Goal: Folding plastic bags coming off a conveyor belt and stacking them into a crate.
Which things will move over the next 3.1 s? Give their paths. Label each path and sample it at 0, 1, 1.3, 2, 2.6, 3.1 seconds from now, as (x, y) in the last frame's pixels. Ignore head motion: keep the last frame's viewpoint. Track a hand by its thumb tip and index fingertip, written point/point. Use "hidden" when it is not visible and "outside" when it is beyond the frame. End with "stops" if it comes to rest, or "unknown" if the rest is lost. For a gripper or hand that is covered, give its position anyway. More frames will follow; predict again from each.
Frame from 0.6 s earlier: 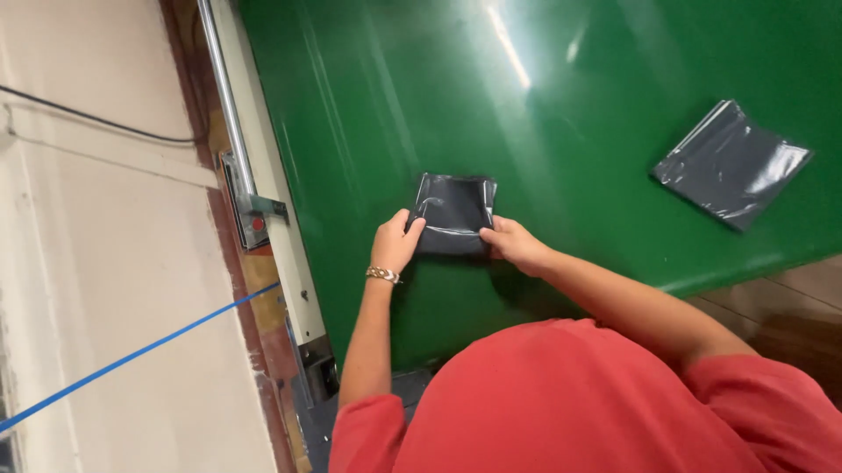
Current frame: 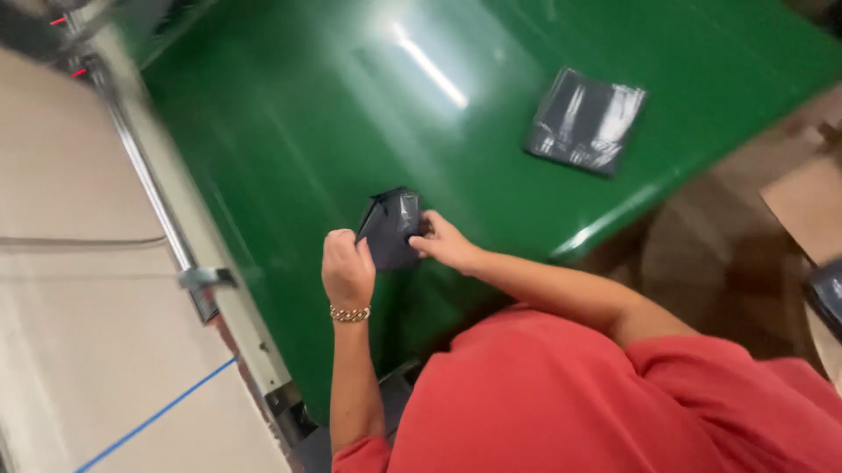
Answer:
folded black plastic bag: (392, 229) (597, 128) (598, 118) (752, 207) outside outside
left hand: (360, 239)/(353, 233) (563, 113)/(544, 106) (568, 120)/(547, 98) (770, 169)/(779, 129) (660, 217)/(661, 202) (653, 216)/(654, 203)
right hand: (408, 241)/(413, 219) (617, 140)/(650, 87) (572, 157)/(593, 116) (797, 210)/(806, 204) outside outside

